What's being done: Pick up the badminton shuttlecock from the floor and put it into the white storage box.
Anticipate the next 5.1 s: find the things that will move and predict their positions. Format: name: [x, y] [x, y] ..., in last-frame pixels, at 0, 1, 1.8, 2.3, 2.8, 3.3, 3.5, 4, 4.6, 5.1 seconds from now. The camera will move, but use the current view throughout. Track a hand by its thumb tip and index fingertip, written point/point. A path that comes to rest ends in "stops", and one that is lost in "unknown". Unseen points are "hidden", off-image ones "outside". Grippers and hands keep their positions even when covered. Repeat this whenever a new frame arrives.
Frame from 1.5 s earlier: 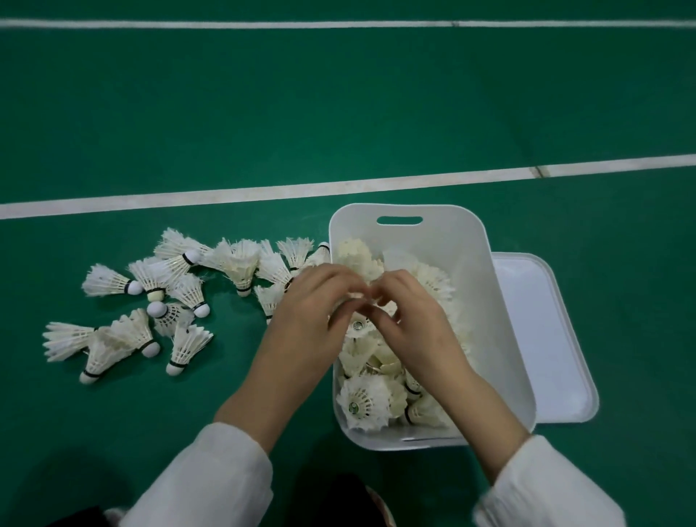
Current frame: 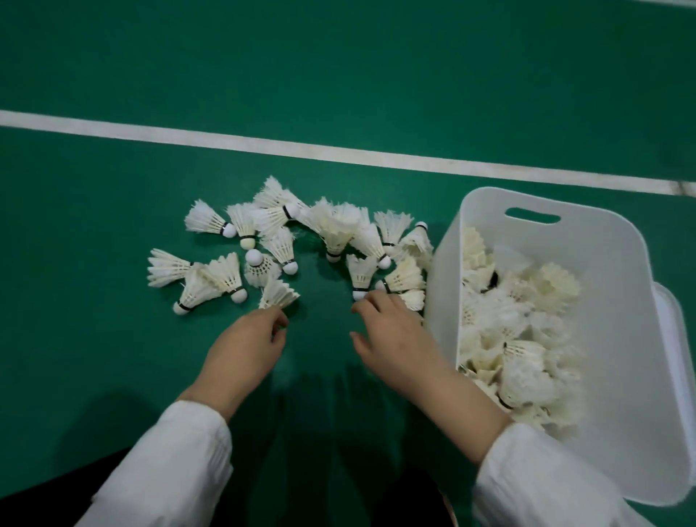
white feather shuttlecock: [277, 294] [265, 301] [265, 306] [259, 355] [405, 350] [397, 343] [422, 347] [425, 370] [496, 355] [650, 399]
white feather shuttlecock: [360, 275] [336, 273] [336, 301] [382, 317] [575, 339] [508, 301] [565, 285] [541, 274] [530, 282] [530, 282]
white feather shuttlecock: [336, 233] [332, 225] [351, 241] [384, 246] [595, 271] [532, 248] [539, 247] stops
cream feather shuttlecock: hidden hidden [331, 247] [295, 291] [425, 278] [415, 279] [437, 288] [440, 289] [493, 272] [613, 293]
left hand: [282, 328]/[287, 320] [277, 270]/[268, 295] [330, 268]/[322, 255] [298, 287]/[295, 285] [426, 275]/[421, 279] [416, 292]/[407, 290] [434, 296]/[436, 296] [437, 309]/[437, 311] [502, 294]/[486, 293] [643, 330]/[617, 308]
right hand: [351, 326]/[352, 306] [327, 235]/[347, 216] [342, 263]/[348, 274] [395, 261]/[388, 273] [609, 273]/[591, 268] [529, 257]/[517, 254] [601, 252]/[597, 246] [536, 286]/[529, 290] [554, 307]/[559, 275] [583, 331]/[600, 318]

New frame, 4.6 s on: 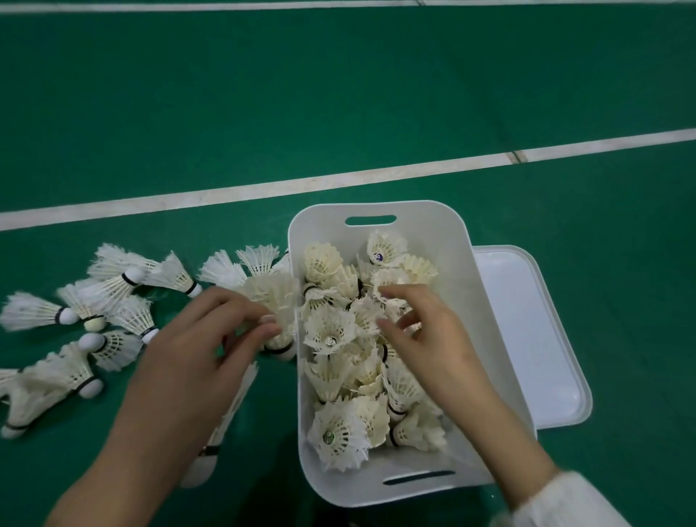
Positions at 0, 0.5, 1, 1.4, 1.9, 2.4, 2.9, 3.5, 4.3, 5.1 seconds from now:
white feather shuttlecock: [221, 429] [323, 448] [343, 400] [397, 363] [435, 318] [398, 327] hidden hidden hidden hidden
cream feather shuttlecock: [274, 310] [398, 295] [421, 305] stops
white feather shuttlecock: [110, 349] [110, 349] [110, 349] [110, 349] [110, 349] [110, 349] [110, 349] [116, 344] [140, 401] [138, 396]
white feather shuttlecock: [135, 316] [135, 316] [135, 316] [135, 316] [135, 316] [135, 316] [135, 316] [135, 316] [151, 336] [198, 325]
white feather shuttlecock: [115, 288] [115, 288] [115, 288] [115, 288] [115, 288] [115, 288] [115, 288] [109, 291] [164, 300] [196, 309]
left hand: [288, 330]/[276, 332] [417, 330]/[406, 309] [371, 294]/[347, 336] [393, 296]/[376, 332] [313, 322]/[318, 324] [179, 378]/[183, 382] [80, 437]/[90, 431] [91, 344]/[84, 332] [125, 389]/[109, 404] [113, 341]/[108, 335]
right hand: [377, 316]/[374, 282] [398, 336]/[396, 322] [433, 319]/[428, 320] [336, 393]/[352, 319] [425, 329]/[421, 330] [407, 353]/[392, 334] [174, 390]/[179, 378] [120, 304]/[88, 277] [130, 315]/[149, 310] [177, 338]/[176, 338]

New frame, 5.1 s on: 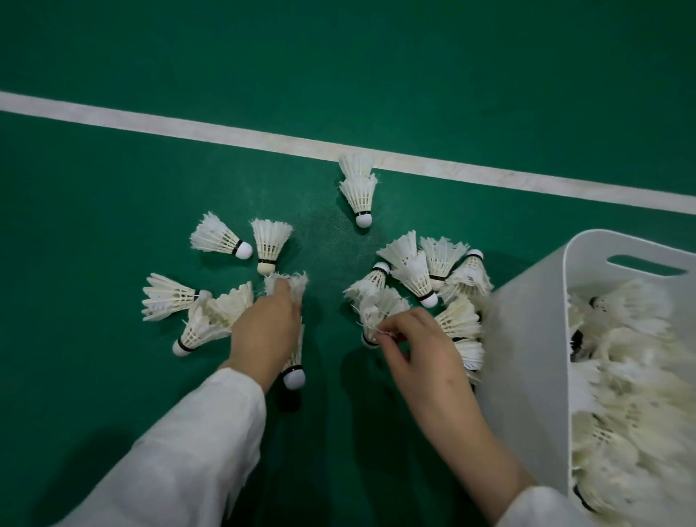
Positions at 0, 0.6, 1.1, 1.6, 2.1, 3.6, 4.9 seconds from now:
white feather shuttlecock: [291, 359] [380, 431] outside outside outside outside hidden
white feather shuttlecock: [381, 315] [483, 319] [679, 497] [579, 466] [568, 472] hidden hidden
white feather shuttlecock: [286, 289] [415, 307] outside outside outside hidden hidden
left hand: [291, 299]/[284, 289] [424, 331]/[418, 331] outside outside outside outside [309, 409]/[309, 405]
right hand: [379, 332]/[377, 332] [514, 340]/[504, 336] outside [627, 516]/[602, 499] [618, 524]/[583, 513] outside [447, 409]/[439, 390]

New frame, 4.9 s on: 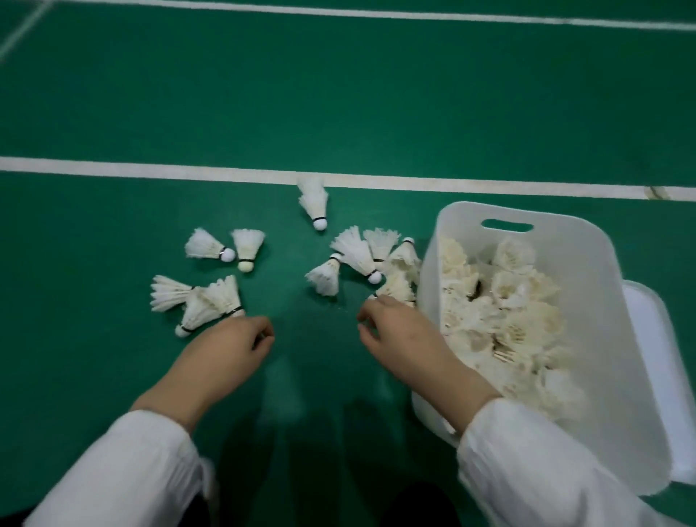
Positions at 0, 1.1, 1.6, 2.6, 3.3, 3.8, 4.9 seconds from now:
white feather shuttlecock: [325, 275] [295, 278] [290, 296] [476, 256] [523, 377] [593, 377] hidden
white feather shuttlecock: [197, 312] [213, 309] [224, 339] [367, 341] [464, 378] [531, 415] [539, 367]
cream feather shuttlecock: [226, 296] [226, 296] [239, 291] [387, 271] [452, 310] [525, 336] hidden
left hand: [272, 334]/[273, 336] [208, 311]/[200, 320] [231, 291]/[219, 260] [395, 258]/[390, 263] [497, 317]/[484, 315] [583, 348]/[565, 349] [568, 293]/[521, 318]
right hand: [360, 319]/[360, 313] [294, 291]/[302, 291] [288, 299]/[294, 304] [481, 269]/[481, 275] [513, 387]/[510, 390] [565, 357]/[594, 298] [504, 380]/[525, 300]

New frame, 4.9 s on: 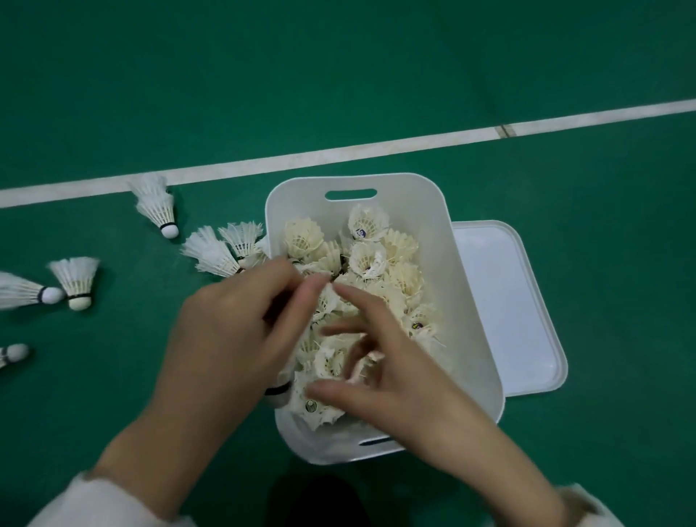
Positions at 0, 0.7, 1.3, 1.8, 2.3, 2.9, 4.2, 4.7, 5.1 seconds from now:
white feather shuttlecock: [281, 382] [407, 250] [403, 268] stops
white feather shuttlecock: [11, 354] [11, 354] [11, 354] [11, 354] [8, 363] [87, 344] [45, 429] [165, 443] [176, 444]
shuttlecock with yellowish cork: [76, 281] [76, 281] [76, 281] [76, 281] [76, 281] [76, 281] [61, 366] [192, 391] [207, 392]
white feather shuttlecock: [212, 252] [212, 252] [212, 252] [212, 252] [197, 245] [168, 263] [261, 262] [304, 285] [302, 295]
white feather shuttlecock: hidden hidden hidden hidden hidden hidden [51, 249] [190, 296] [221, 297]
left hand: [327, 277]/[297, 315] [190, 329]/[191, 323] [192, 339]/[190, 344] [59, 360]/[61, 365] outside [16, 288]/[11, 308] [13, 258]/[55, 261] [198, 319]/[205, 316] [233, 317]/[235, 325]
right hand: [301, 385]/[319, 286] [405, 264]/[409, 263] [402, 287]/[405, 274] [160, 304]/[174, 307] [185, 266]/[182, 246] [171, 273]/[174, 270] [261, 282]/[262, 286] [310, 293]/[310, 297] [297, 301]/[286, 266]

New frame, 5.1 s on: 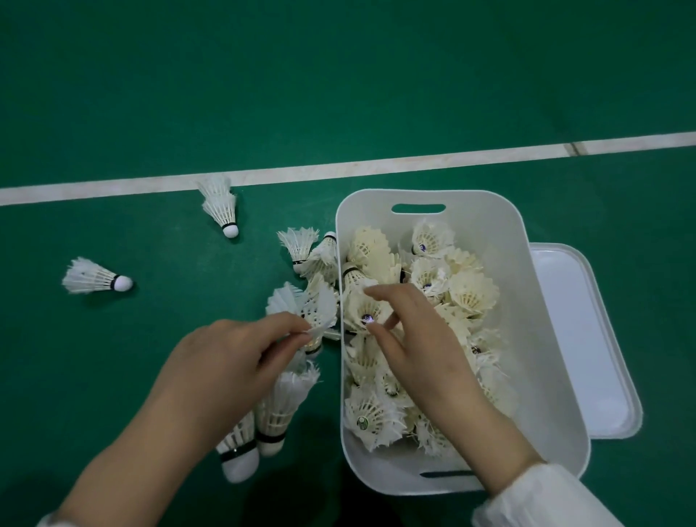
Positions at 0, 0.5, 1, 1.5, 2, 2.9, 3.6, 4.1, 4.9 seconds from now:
white feather shuttlecock: [237, 448] [240, 419] [254, 419] [276, 415] [273, 399] [365, 372] [383, 395] hidden hidden
shuttlecock with yellowish cork: [281, 404] [277, 375] [285, 373] [308, 369] [397, 314] hidden hidden hidden hidden
white feather shuttlecock: [302, 310] [425, 271] [404, 316] [421, 338] [412, 357] hidden hidden hidden hidden
cream feather shuttlecock: [315, 293] [315, 293] [315, 293] [315, 293] [315, 293] [315, 293] [315, 293] [315, 293] [259, 301]
left hand: [316, 332]/[312, 338] [291, 308]/[286, 297] [283, 311]/[271, 324] [320, 305]/[300, 323] [281, 291]/[275, 285] [417, 288]/[397, 299] [156, 362]/[152, 370] [41, 306]/[37, 318] [99, 262]/[91, 288]
right hand: [368, 318]/[359, 281] [426, 292]/[419, 293] [406, 331]/[412, 331] [418, 343]/[421, 301] [400, 325]/[405, 331] [344, 383]/[358, 305] [378, 435]/[371, 400] [229, 358]/[233, 353] [267, 294]/[268, 297]

